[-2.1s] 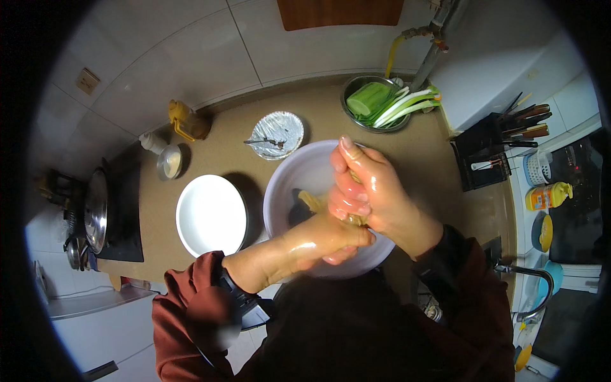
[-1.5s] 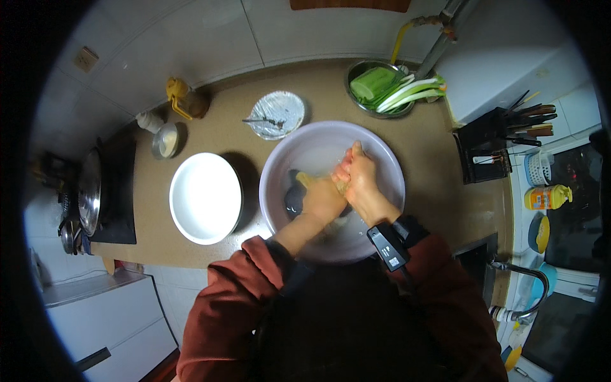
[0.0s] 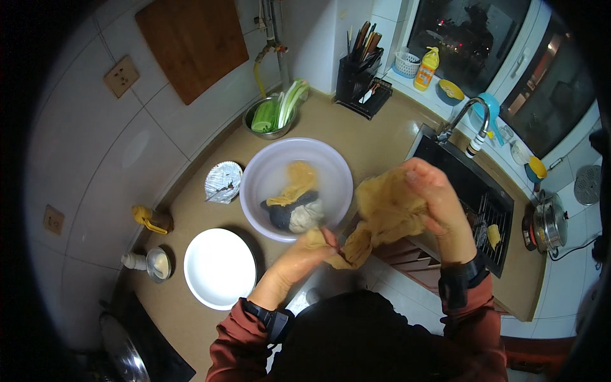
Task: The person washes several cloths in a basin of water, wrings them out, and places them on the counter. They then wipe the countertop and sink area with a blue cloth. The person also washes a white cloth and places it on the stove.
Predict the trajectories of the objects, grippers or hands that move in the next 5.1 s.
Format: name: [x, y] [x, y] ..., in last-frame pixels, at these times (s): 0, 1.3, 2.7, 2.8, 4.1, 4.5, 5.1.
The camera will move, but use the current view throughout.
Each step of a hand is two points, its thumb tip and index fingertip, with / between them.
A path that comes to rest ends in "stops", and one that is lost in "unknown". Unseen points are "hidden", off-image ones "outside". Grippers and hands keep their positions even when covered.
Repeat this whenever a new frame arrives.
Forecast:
yellow cloth: [382, 212] [422, 268] [538, 263] [543, 264] [554, 222] stops
left hand: [335, 252]/[335, 241] [358, 250]/[356, 262] [524, 233]/[523, 227] [528, 238]/[527, 234] [553, 207]/[554, 198] [548, 202]/[549, 192] [431, 254]/[424, 249]
right hand: [408, 171]/[396, 172] [496, 237]/[492, 238] [573, 282]/[571, 280] [574, 286]/[573, 285] [567, 230]/[569, 222] [571, 238]/[573, 233] [497, 246]/[495, 242]

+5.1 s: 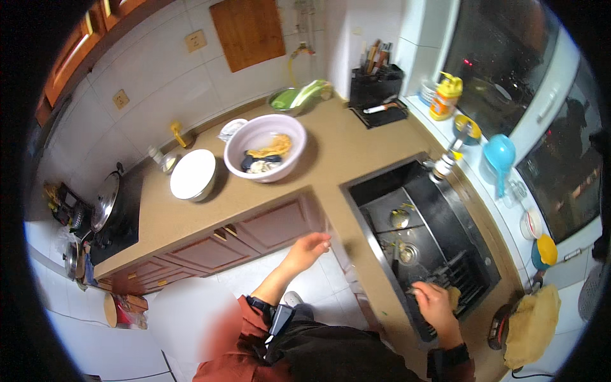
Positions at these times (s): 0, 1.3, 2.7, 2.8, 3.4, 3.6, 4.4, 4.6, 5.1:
yellow cloth: [273, 147] [262, 143] [269, 136] [269, 132] [264, 119] [259, 125] [262, 130] [262, 133] [258, 123]
left hand: [327, 245]/[329, 240] [258, 141]/[269, 144] [251, 146]/[250, 146] [255, 151]/[252, 150] [255, 126]/[255, 131] [248, 123]/[250, 126] [247, 139]/[250, 145] [245, 137]/[250, 143] [258, 119]/[256, 125]
right hand: [418, 293]/[417, 286] [262, 140]/[258, 141] [289, 115]/[285, 117] [286, 110]/[282, 113] [273, 108]/[272, 111] [273, 122]/[275, 125] [275, 114]/[278, 115] [274, 117]/[277, 117] [261, 127]/[260, 123]

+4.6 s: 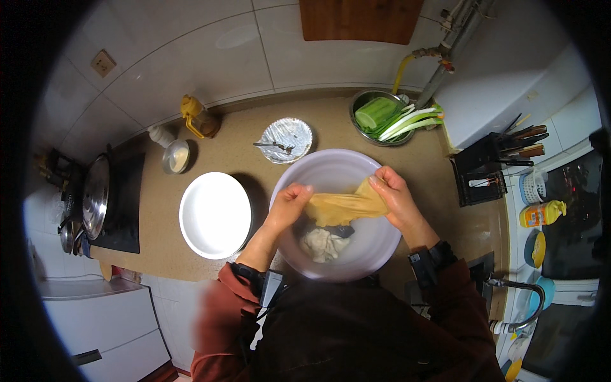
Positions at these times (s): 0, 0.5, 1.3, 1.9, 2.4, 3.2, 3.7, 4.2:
yellow cloth: [342, 206] [343, 198] [339, 198] [346, 188] [341, 192] [339, 200] [331, 201] [344, 195]
left hand: [309, 187]/[313, 195] [343, 183]/[336, 189] [334, 209]/[333, 205] [330, 190]/[338, 190] [327, 195]/[343, 195] [334, 196]/[343, 198] [320, 190]/[335, 193] [324, 185]/[328, 183]
right hand: [369, 180]/[373, 182] [344, 200]/[344, 186] [349, 201]/[350, 198] [339, 186]/[340, 183] [323, 193]/[329, 199] [352, 200]/[349, 177] [320, 214]/[325, 213] [347, 201]/[341, 176]

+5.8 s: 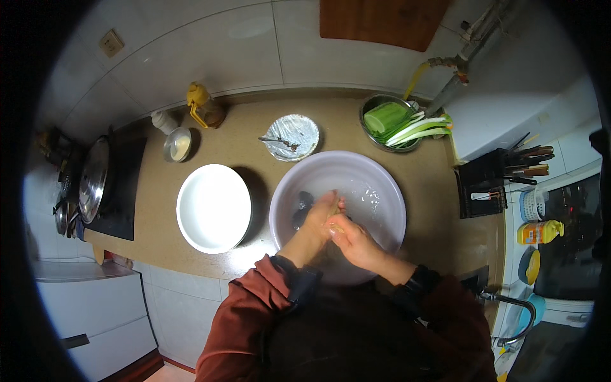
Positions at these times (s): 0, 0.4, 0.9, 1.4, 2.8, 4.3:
yellow cloth: [337, 215] [341, 210] [334, 218] [336, 216] [330, 195] [347, 223]
left hand: [332, 192]/[341, 193] [320, 185]/[334, 190] [325, 190]/[332, 191] [319, 191]/[334, 197] [317, 197]/[324, 199] [355, 228]/[346, 229]
right hand: [332, 235]/[330, 225] [350, 189]/[353, 194] [338, 229]/[329, 217] [339, 195]/[345, 197] [352, 208]/[356, 203] [348, 186]/[342, 195]

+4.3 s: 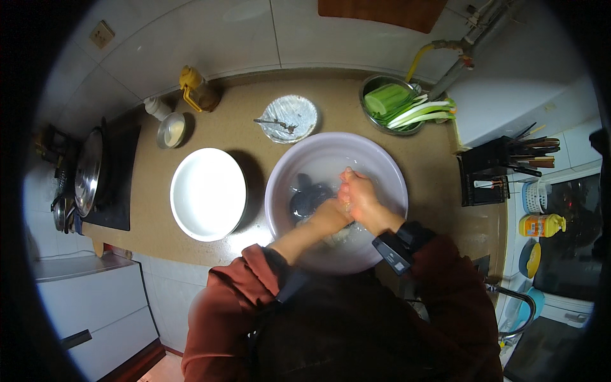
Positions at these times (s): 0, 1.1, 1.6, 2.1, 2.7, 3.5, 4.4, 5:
yellow cloth: [347, 208] [362, 215] [343, 205] [341, 178] [325, 275] outside outside outside
left hand: [354, 213]/[346, 214] [368, 233]/[358, 228] [344, 204]/[339, 203] [340, 198]/[329, 184] [304, 203]/[307, 212] [341, 374]/[351, 363] outside outside
right hand: [347, 169]/[341, 178] [360, 137]/[361, 176] [366, 149]/[358, 174] [362, 161]/[352, 167] [374, 256]/[360, 244] outside/[382, 381] outside outside

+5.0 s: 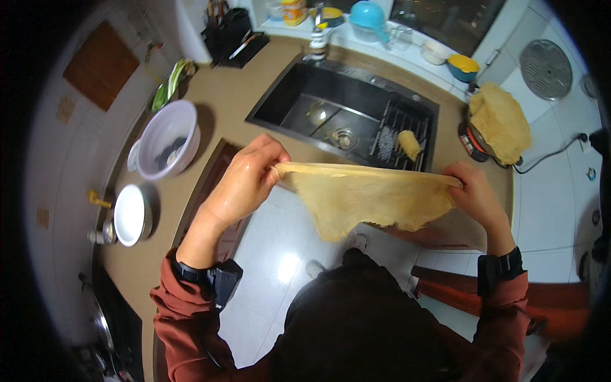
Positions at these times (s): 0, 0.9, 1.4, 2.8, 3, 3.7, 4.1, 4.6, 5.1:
yellow cloth: [368, 198] [569, 123] [516, 107] [479, 106] [479, 106] hidden hidden hidden hidden
dark blue cloth: [170, 151] [170, 151] [170, 151] [170, 151] [170, 151] [162, 145] [158, 145] [172, 138] [178, 148]
left hand: [289, 167]/[282, 164] [494, 53]/[495, 63] [488, 52]/[476, 39] [189, 215]/[193, 211] [173, 198]/[176, 194] [156, 158]/[167, 155] [160, 155]/[166, 147] [160, 151]/[165, 152] [173, 157]/[170, 155]
right hand: [456, 182]/[450, 175] [581, 176]/[578, 170] [535, 118]/[535, 116] [255, 166]/[251, 166] [202, 136]/[200, 137] [159, 135]/[158, 139] [150, 151]/[150, 144] [173, 123]/[177, 121] [190, 142]/[183, 141]

